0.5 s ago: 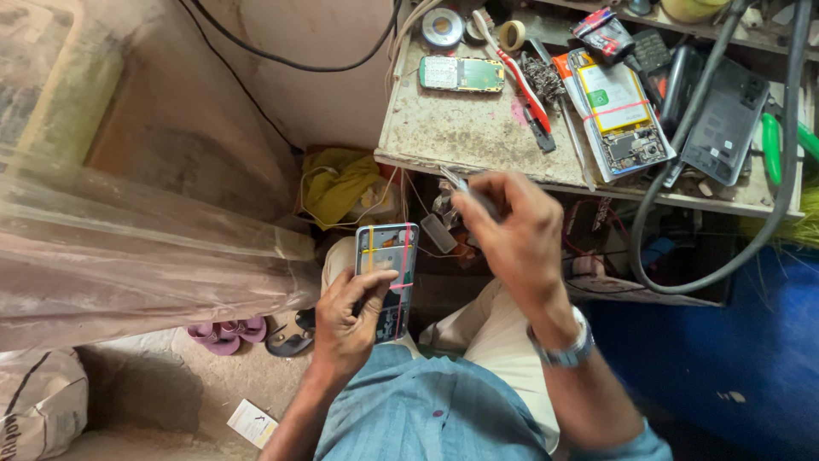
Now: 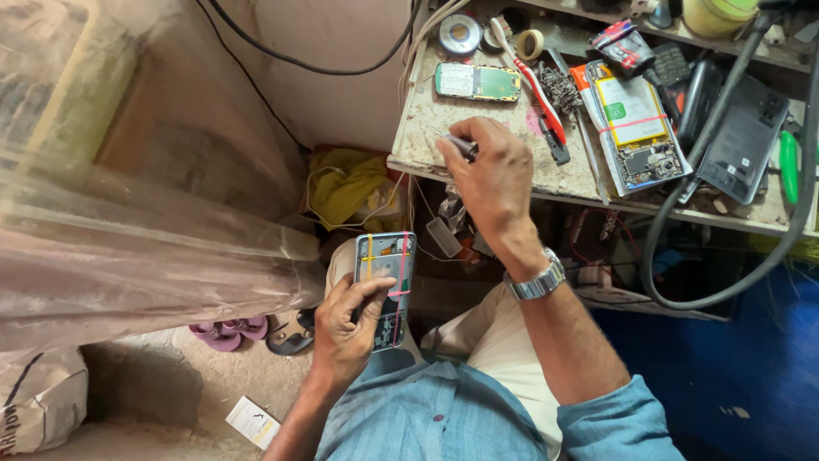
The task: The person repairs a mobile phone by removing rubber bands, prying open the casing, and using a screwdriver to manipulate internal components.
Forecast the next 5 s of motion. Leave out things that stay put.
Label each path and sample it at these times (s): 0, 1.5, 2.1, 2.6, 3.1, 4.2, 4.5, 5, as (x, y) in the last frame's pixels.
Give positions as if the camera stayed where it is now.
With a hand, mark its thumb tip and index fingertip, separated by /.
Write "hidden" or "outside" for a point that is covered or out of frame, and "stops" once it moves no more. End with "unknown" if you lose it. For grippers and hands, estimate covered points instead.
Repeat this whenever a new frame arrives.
opened phone with yellow and pink rubber bands: (381, 289) (440, 284) (432, 282) (434, 287) (427, 281) (423, 272) stops
grey needle-tipped precision tool: (466, 149) (488, 298) (495, 290) (496, 274) (488, 275) (483, 277) stops
left hand: (385, 295)/(391, 280) (435, 279)/(446, 275) (433, 283)/(440, 275) (435, 296)/(447, 283) (415, 310)/(438, 282) (408, 316)/(434, 284) stops
right hand: (440, 143)/(456, 137) (470, 303)/(476, 287) (473, 290)/(487, 272) (472, 267)/(482, 252) (467, 269)/(481, 264) (472, 272)/(477, 251) (469, 275)/(485, 246) (465, 272)/(472, 240)

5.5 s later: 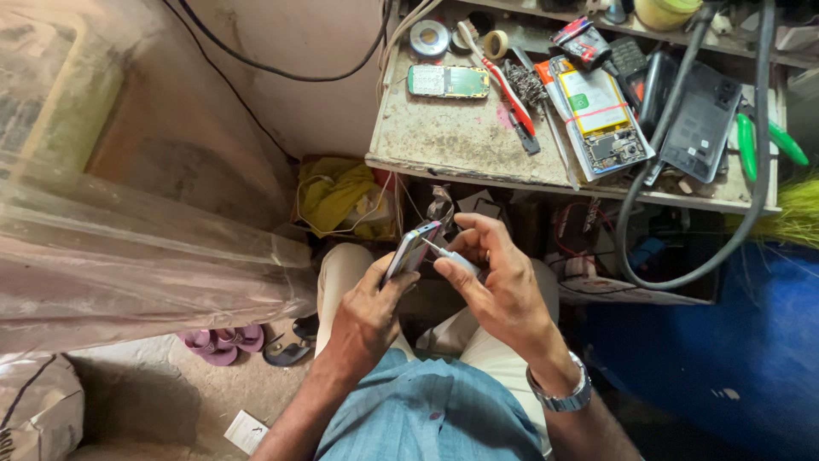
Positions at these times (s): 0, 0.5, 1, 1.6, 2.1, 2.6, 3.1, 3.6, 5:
opened phone with yellow and pink rubber bands: (406, 260) (415, 282) (416, 285) (417, 285) (414, 283) (413, 280) (408, 264) (406, 259) (414, 245)
grey needle-tipped precision tool: (458, 261) (466, 287) (467, 292) (466, 291) (470, 265) (452, 254) (455, 259) (457, 261) (466, 241)
left hand: (389, 306)/(414, 273) (404, 274)/(418, 271) (408, 278)/(421, 273) (410, 280)/(422, 275) (411, 286)/(423, 271) (414, 288)/(424, 269) (398, 303)/(418, 266) (391, 310)/(415, 264) (399, 292)/(420, 250)
right hand: (443, 264)/(459, 223) (449, 295)/(456, 274) (446, 299)/(448, 275) (445, 294)/(453, 276) (453, 264)/(459, 247) (433, 254)/(438, 234) (431, 269)/(449, 237) (436, 260)/(447, 245) (450, 247)/(462, 206)

